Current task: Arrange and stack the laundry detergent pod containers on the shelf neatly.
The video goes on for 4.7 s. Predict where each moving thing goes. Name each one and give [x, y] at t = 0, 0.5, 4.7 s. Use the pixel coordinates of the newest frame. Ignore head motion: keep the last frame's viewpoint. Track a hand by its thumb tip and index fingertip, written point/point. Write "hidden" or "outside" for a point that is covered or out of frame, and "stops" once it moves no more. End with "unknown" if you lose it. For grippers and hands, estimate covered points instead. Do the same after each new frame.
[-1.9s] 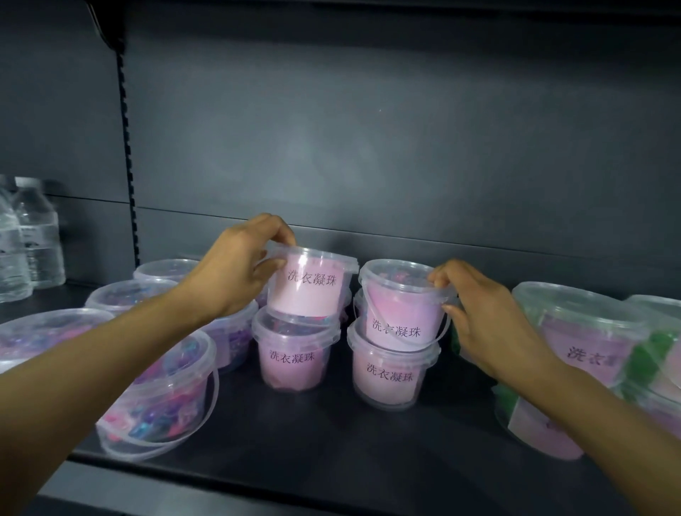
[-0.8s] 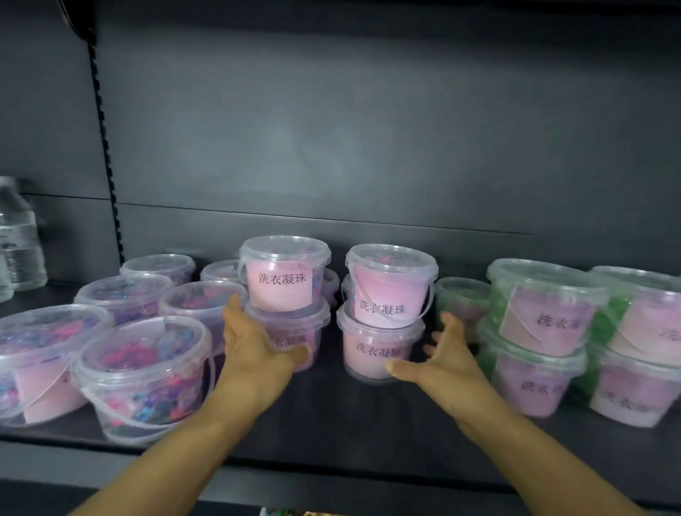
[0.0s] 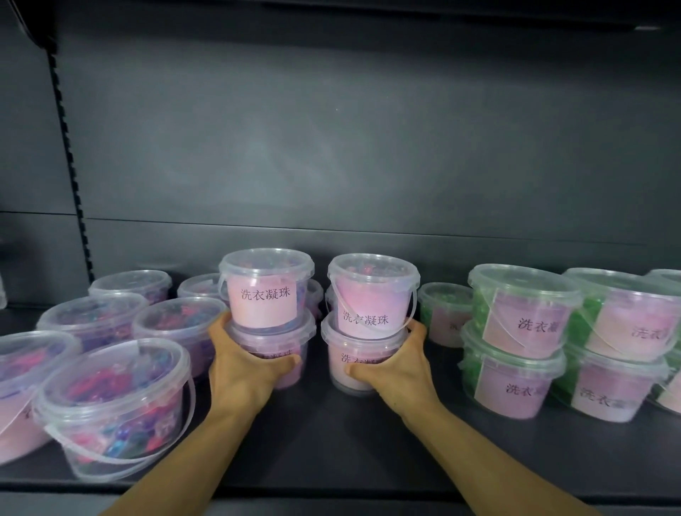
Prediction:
pink-labeled detergent pod tub: [371, 295] [394, 305] [400, 302]
pink-labeled detergent pod tub: [362, 359] [384, 376] [408, 359]
left hand: [300, 357]/[238, 307] [296, 368]/[235, 312] [370, 258]/[375, 239]
right hand: [347, 370]/[393, 316] [366, 386]/[417, 330] [451, 243]/[426, 234]

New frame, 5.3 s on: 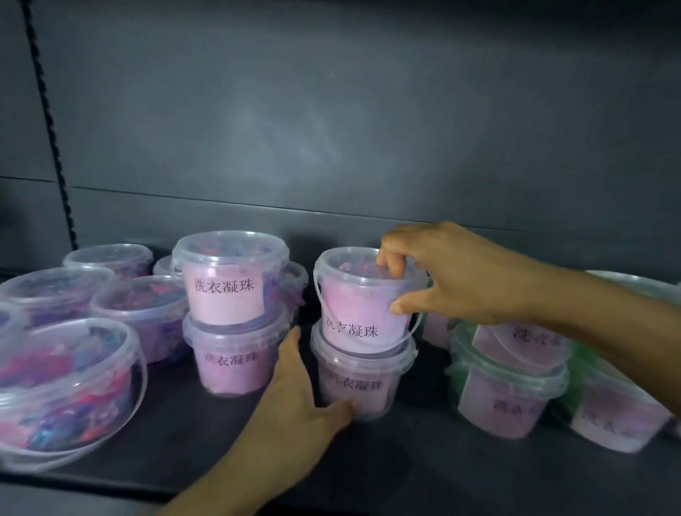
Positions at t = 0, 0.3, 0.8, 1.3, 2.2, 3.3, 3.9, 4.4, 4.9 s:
pink-labeled detergent pod tub: [231, 278] [231, 278] [231, 278] [231, 278] [232, 276] [248, 279] [266, 279] stops
pink-labeled detergent pod tub: [235, 356] [235, 356] [235, 356] [235, 356] [239, 351] [261, 346] [271, 346] [264, 343] [264, 343]
pink-labeled detergent pod tub: [367, 299] [374, 298] [377, 294] stops
pink-labeled detergent pod tub: [361, 378] [366, 376] [369, 369] [365, 360] stops
pink-labeled detergent pod tub: [293, 287] [293, 287] [293, 287] [293, 287] hidden hidden hidden [313, 283] hidden
left hand: [361, 400]/[305, 310] [375, 388]/[334, 315] [376, 377]/[327, 305] [229, 377]/[182, 313] [259, 348]/[184, 263] [278, 359]/[222, 288] [290, 358]/[240, 293] [291, 361]/[214, 284] outside
right hand: [385, 312]/[396, 282] [410, 303]/[421, 279] [410, 299]/[419, 278] [329, 291]/[318, 236] [322, 220]/[295, 213] unknown

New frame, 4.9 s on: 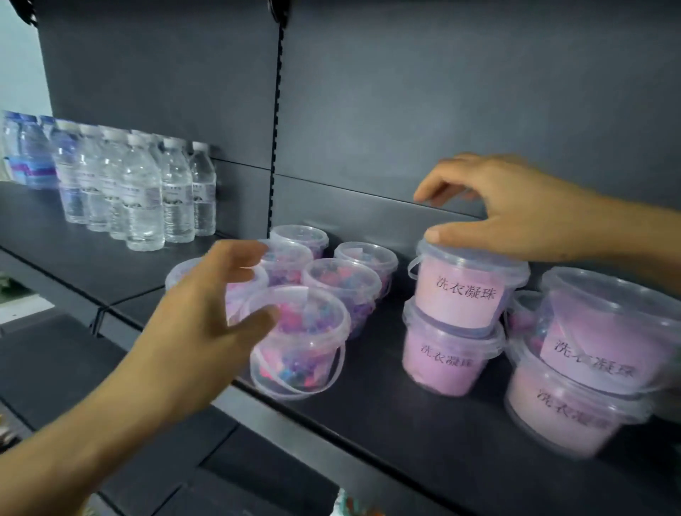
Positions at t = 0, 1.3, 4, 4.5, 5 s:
pink-labeled detergent pod tub: [298, 338] [324, 364] [377, 361] [377, 361] hidden
left hand: [284, 311]/[278, 251] [299, 375]/[307, 341] [296, 268]/[324, 244] [331, 258]/[362, 248] [349, 264]/[356, 256]
right hand: [421, 237]/[410, 204] [343, 387]/[348, 350] [377, 234]/[359, 217] [403, 210]/[385, 214] [428, 220]/[410, 228]

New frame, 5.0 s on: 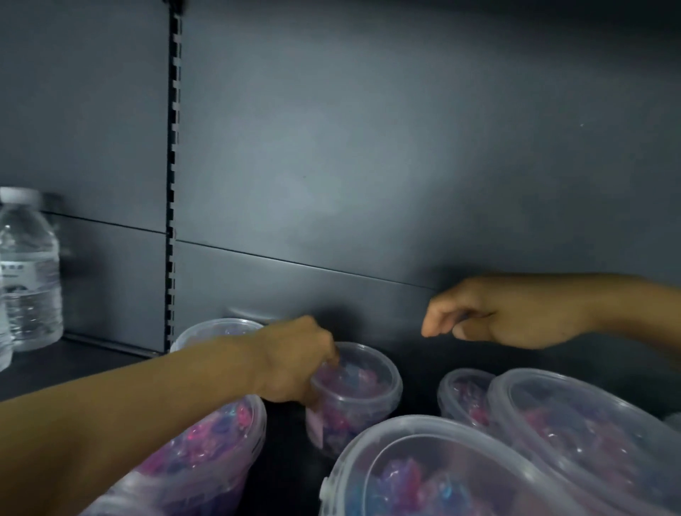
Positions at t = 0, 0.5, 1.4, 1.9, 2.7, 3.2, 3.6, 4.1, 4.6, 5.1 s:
pink-labeled detergent pod tub: [202, 457] [202, 457] [202, 457] [202, 457] [202, 457] [178, 453] [94, 445] [110, 458] stops
pink-labeled detergent pod tub: [216, 334] [216, 334] [216, 334] [230, 355] [267, 363] [263, 371] [266, 381] [264, 402] [276, 388] [278, 388]
pink-labeled detergent pod tub: [353, 394] [377, 393] [389, 387] [377, 406] [377, 406] [377, 406] [377, 406] [377, 406] [377, 406] [373, 399]
left hand: [324, 397]/[329, 374] [345, 396]/[378, 367] [357, 400]/[361, 369] [233, 316]/[254, 303] [244, 354]/[251, 332] [152, 394]/[176, 383] [72, 370]/[111, 373] [235, 410]/[263, 353] [238, 362]/[268, 341] [278, 389]/[296, 354]
right hand: [449, 325]/[420, 334] [448, 353]/[415, 358] [419, 382]/[408, 380] [389, 353]/[361, 358] [332, 372]/[287, 356] [320, 370]/[280, 356] [326, 367]/[303, 359] [306, 396]/[295, 368] [332, 360]/[313, 359] [384, 405]/[377, 389]

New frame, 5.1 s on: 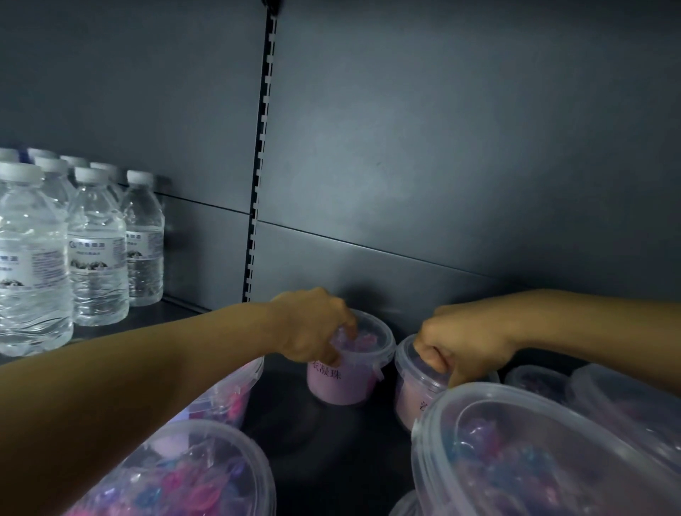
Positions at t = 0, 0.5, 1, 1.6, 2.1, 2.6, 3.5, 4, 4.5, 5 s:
pink-labeled detergent pod tub: [543, 463] [543, 463] [543, 463] [543, 463] [543, 463] [543, 463] [543, 463] [543, 463] [509, 500] [446, 418]
pink-labeled detergent pod tub: [176, 479] [176, 479] [176, 479] outside [308, 345] [256, 407] [269, 387] [274, 385] [274, 382] [297, 364]
pink-labeled detergent pod tub: [218, 399] [218, 399] [202, 371] [194, 383] [212, 464] outside [256, 501] [256, 499] [259, 499] [282, 471]
pink-labeled detergent pod tub: [349, 356] [349, 363] [339, 414] stops
pink-labeled detergent pod tub: [436, 381] [424, 378] [411, 415] [411, 415] [411, 415] [411, 415] [411, 415] [411, 415] [411, 415] hidden
left hand: [345, 360]/[361, 332] [328, 350]/[351, 319] [163, 359]/[177, 332] [155, 353]/[153, 363] [163, 419]/[155, 423] outside/[166, 437] outside/[210, 400] [210, 485]/[203, 393] outside/[214, 367] outside/[250, 369]
right hand: [447, 388]/[440, 373] [452, 385]/[456, 384] [333, 316]/[315, 314] outside [228, 314]/[238, 267] [101, 385]/[123, 368] [275, 410]/[301, 379] [317, 366]/[323, 305] outside/[515, 493] outside/[434, 354]

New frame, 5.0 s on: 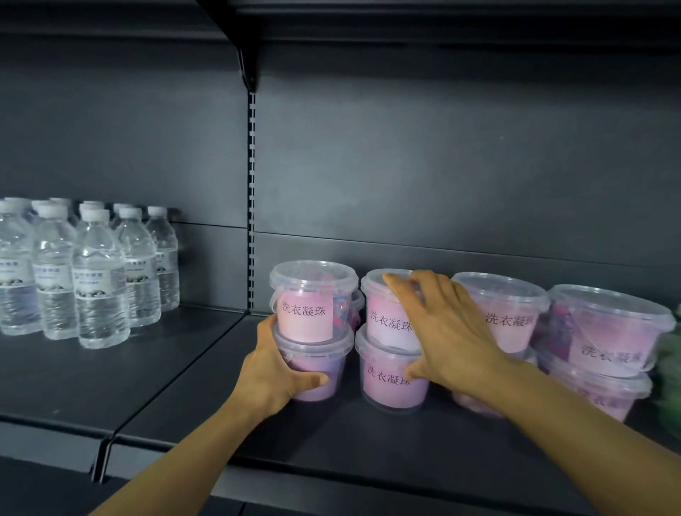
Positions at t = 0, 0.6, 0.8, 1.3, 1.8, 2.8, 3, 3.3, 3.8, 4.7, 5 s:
pink-labeled detergent pod tub: [394, 372] [396, 368] [397, 368] [398, 367] [398, 367] [391, 368] [392, 368] [393, 367] [379, 372] stops
left hand: [325, 378]/[284, 312] [327, 373]/[291, 311] [325, 376]/[285, 309] [334, 387]/[323, 327] [309, 376]/[297, 333] [328, 369]/[286, 317] [328, 369]/[287, 317] [329, 371]/[283, 315] [329, 374]/[283, 316] [324, 375]/[279, 317] [322, 381]/[280, 314]
right hand: [398, 375]/[382, 267] [414, 372]/[399, 283] [411, 374]/[398, 283] [427, 301]/[426, 287] [440, 359]/[444, 324] [410, 377]/[422, 357] [409, 378]/[421, 357] [409, 373]/[429, 346] [326, 289]/[322, 270] [341, 290]/[331, 268] [394, 343]/[398, 308]

